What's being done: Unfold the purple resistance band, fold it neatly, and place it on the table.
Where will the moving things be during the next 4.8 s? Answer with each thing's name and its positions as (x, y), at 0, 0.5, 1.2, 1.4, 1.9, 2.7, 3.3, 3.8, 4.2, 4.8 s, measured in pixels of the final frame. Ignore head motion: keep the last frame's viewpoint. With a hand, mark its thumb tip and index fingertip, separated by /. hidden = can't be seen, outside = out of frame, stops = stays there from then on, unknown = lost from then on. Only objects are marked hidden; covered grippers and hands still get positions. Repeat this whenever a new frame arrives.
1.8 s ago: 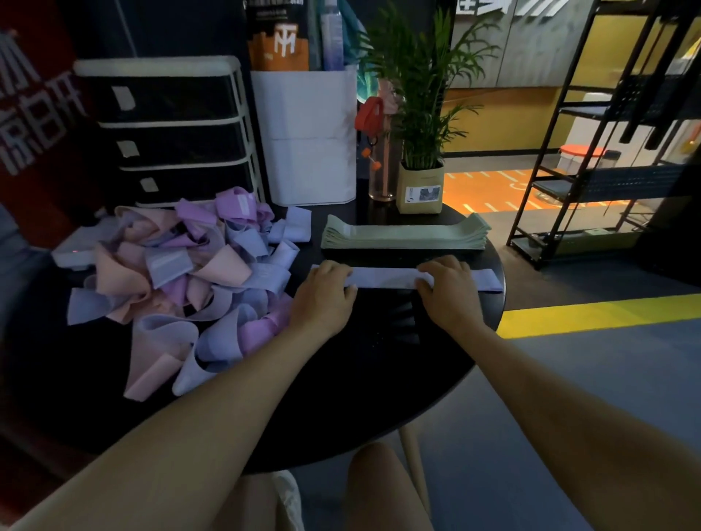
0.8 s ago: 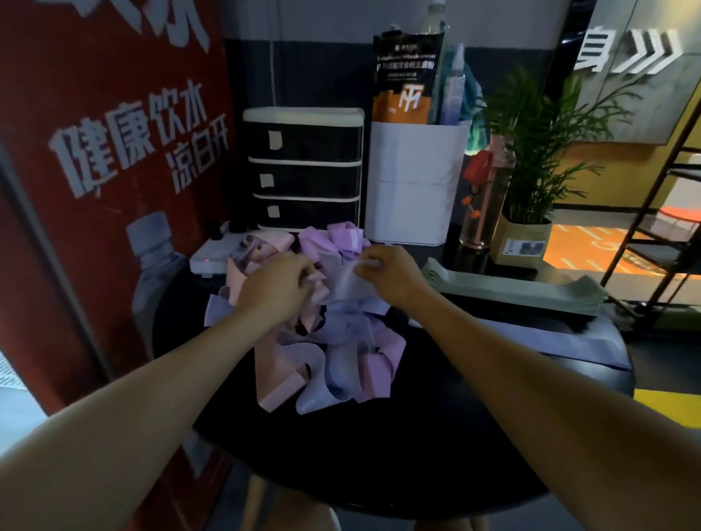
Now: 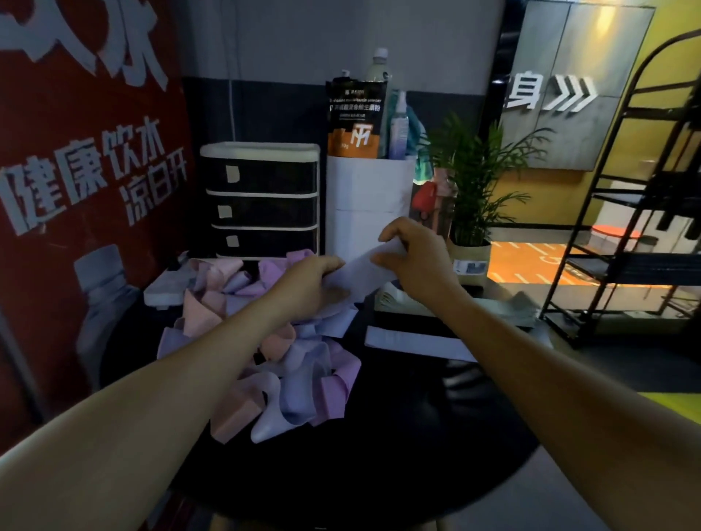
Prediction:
lavender resistance band: (361, 274) (402, 293) (448, 324) (458, 335) (457, 348) (453, 348) (452, 349) (442, 350) stops
lavender resistance band: (289, 389) (289, 389) (289, 389) (289, 389) (289, 389) (289, 389) (289, 389) (289, 389) (294, 388) (300, 317)
left hand: (347, 291)/(350, 281) (326, 280)/(319, 289) (374, 291)/(364, 291) (387, 302)/(379, 298) (388, 318)/(384, 315) (428, 347)/(426, 323) (425, 345)/(426, 330) (369, 328)/(384, 316) (279, 354)/(292, 350) (299, 293)/(267, 266)
right hand: (378, 251)/(383, 241) (465, 292)/(477, 284) (531, 324)/(546, 331) (544, 332)/(552, 335) (545, 350)/(549, 352) (470, 352)/(472, 329) (468, 354)/(465, 338) (423, 341)/(421, 322) (317, 371)/(312, 355) (301, 256)/(298, 265)

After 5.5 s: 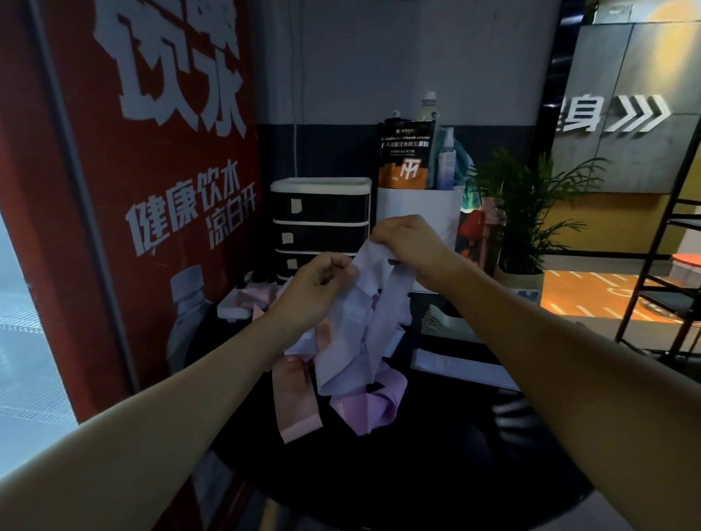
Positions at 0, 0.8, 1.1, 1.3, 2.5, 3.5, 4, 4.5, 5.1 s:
lavender resistance band: (359, 323) (370, 300) (385, 279) (409, 271) (536, 371) (549, 369) (451, 279) stops
lavender resistance band: hidden hidden hidden hidden hidden (381, 341) (382, 341) (384, 340) (354, 270)
lavender resistance band: hidden hidden hidden hidden hidden hidden hidden (368, 321) (350, 295)
left hand: (352, 267)/(360, 269) (378, 233)/(360, 213) (386, 199)/(388, 187) (387, 176)/(387, 167) (412, 343)/(414, 343) (432, 360)/(421, 341) (401, 339)/(405, 328) (357, 327)/(362, 312) (345, 255)/(346, 253)
right hand: (372, 236)/(375, 245) (390, 224)/(386, 227) (391, 221)/(395, 209) (398, 286)/(403, 278) (594, 370)/(599, 365) (510, 385)/(508, 364) (453, 350)/(452, 335) (388, 343)/(396, 328) (362, 240)/(364, 242)

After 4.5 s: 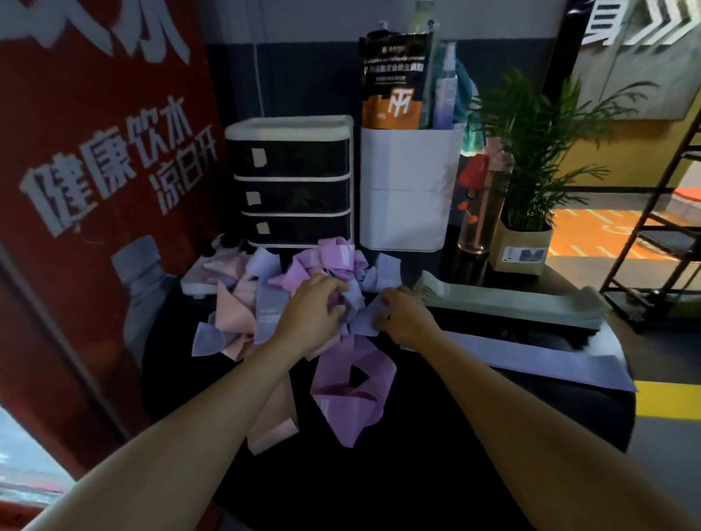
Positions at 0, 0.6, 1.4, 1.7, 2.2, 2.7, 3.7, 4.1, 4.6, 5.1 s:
lavender resistance band: (370, 315) (331, 241) (358, 193) (351, 181) (327, 215) (325, 254) (321, 272) (318, 277) (305, 250) (313, 270)
lavender resistance band: (350, 298) (323, 265) (331, 253) (320, 237) (279, 244) (295, 248) (336, 296) (339, 311) (275, 246) (274, 281)
left hand: (338, 306)/(343, 287) (318, 224)/(321, 220) (316, 220)/(311, 236) (260, 180)/(277, 183) (247, 178)/(277, 180) (292, 194)/(298, 187) (295, 213)/(306, 210) (288, 217)/(298, 224) (270, 235)/(276, 246) (247, 232)/(261, 249)
right hand: (375, 320)/(384, 301) (339, 204)/(342, 205) (400, 150)/(402, 162) (406, 162)/(416, 192) (382, 178)/(381, 191) (331, 209)/(328, 207) (321, 232)/(325, 233) (302, 234)/(299, 228) (320, 217)/(319, 218) (336, 252)/(323, 247)

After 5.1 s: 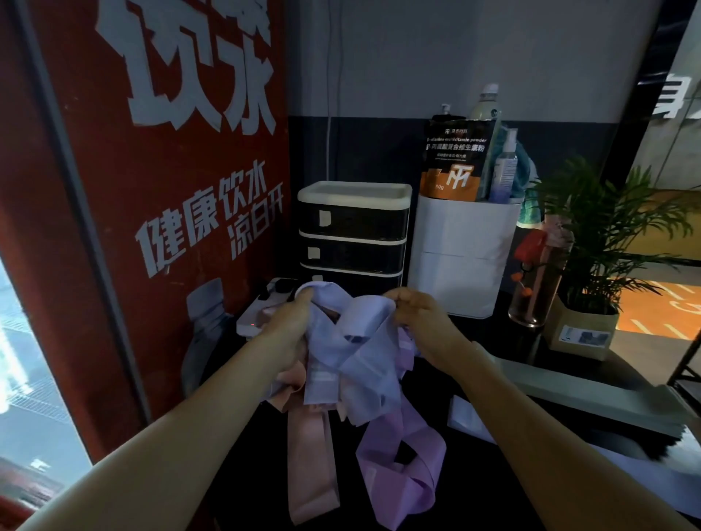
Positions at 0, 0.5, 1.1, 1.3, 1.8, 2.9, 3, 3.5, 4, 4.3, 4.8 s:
lavender resistance band: (367, 334) (371, 326) (412, 338) (411, 351) (424, 371) (448, 343) (456, 354) (492, 381) (516, 418) (488, 404) (449, 377)
lavender resistance band: (334, 345) (335, 345) (334, 332) (347, 350) (340, 387) stops
left hand: (310, 290)/(320, 306) (318, 286)/(324, 303) (312, 279)/(308, 294) (327, 321)/(303, 294) (397, 385)/(393, 370) (425, 274)/(437, 270) (429, 263)/(442, 262) (447, 263)/(458, 251) (514, 360)/(506, 311) (452, 375)/(467, 359) (414, 291)/(423, 274)
right hand: (391, 319)/(381, 314) (378, 299)/(380, 297) (422, 291)/(426, 279) (424, 302)/(426, 290) (443, 333)/(446, 321) (463, 286)/(464, 268) (467, 293)/(470, 274) (509, 304)/(522, 304) (555, 305)/(542, 312) (556, 311)/(534, 303) (550, 363)/(541, 356)

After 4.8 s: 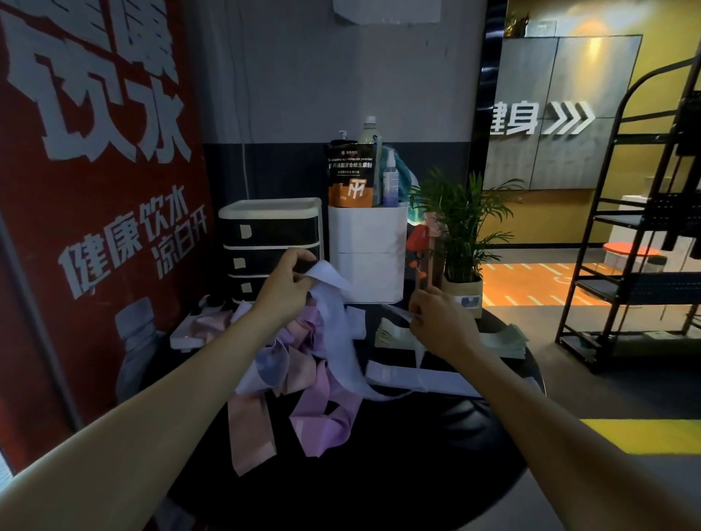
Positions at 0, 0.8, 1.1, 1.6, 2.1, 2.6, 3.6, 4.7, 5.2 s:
lavender resistance band: (348, 334) (359, 329) (386, 312) (393, 324) (441, 351) (457, 367) (441, 366) (426, 358) (426, 358)
lavender resistance band: hidden hidden hidden (357, 323) (357, 323) (357, 323) (357, 323) (347, 317) (340, 309)
left hand: (314, 273)/(319, 259) (351, 261)/(340, 265) (374, 235)/(369, 246) (321, 238)/(324, 254) (348, 315)/(347, 330) (376, 348)/(366, 362) (377, 374)/(372, 354) (320, 325)/(325, 315) (320, 296)/(322, 299)
right hand: (416, 312)/(412, 308) (337, 301)/(352, 292) (372, 287)/(393, 298) (434, 378)/(443, 374) (519, 365)/(517, 374) (544, 382)/(542, 391) (429, 385)/(435, 365) (354, 335)/(350, 325) (359, 298)/(355, 300)

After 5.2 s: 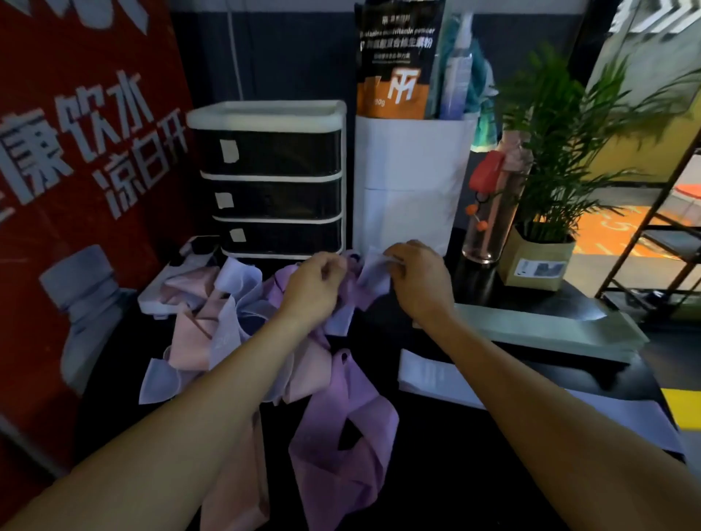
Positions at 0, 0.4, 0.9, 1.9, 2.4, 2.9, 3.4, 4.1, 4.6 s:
lavender resistance band: (370, 279) (392, 330) (379, 321) (398, 290) (449, 276) (543, 341) (535, 403) (528, 401) (518, 399)
left hand: (341, 259)/(344, 261) (372, 239)/(390, 270) (399, 247)/(396, 215) (400, 140)/(392, 129) (466, 243)/(459, 236) (430, 343)/(411, 350) (427, 335)/(412, 342) (420, 366)/(409, 336) (418, 378)/(409, 336)
right hand: (398, 263)/(391, 265) (396, 276)/(382, 260) (432, 210)/(411, 240) (430, 142)/(421, 142) (529, 112)/(517, 118) outside (678, 408)/(675, 427) (532, 399)/(541, 359) (506, 407)/(506, 372)

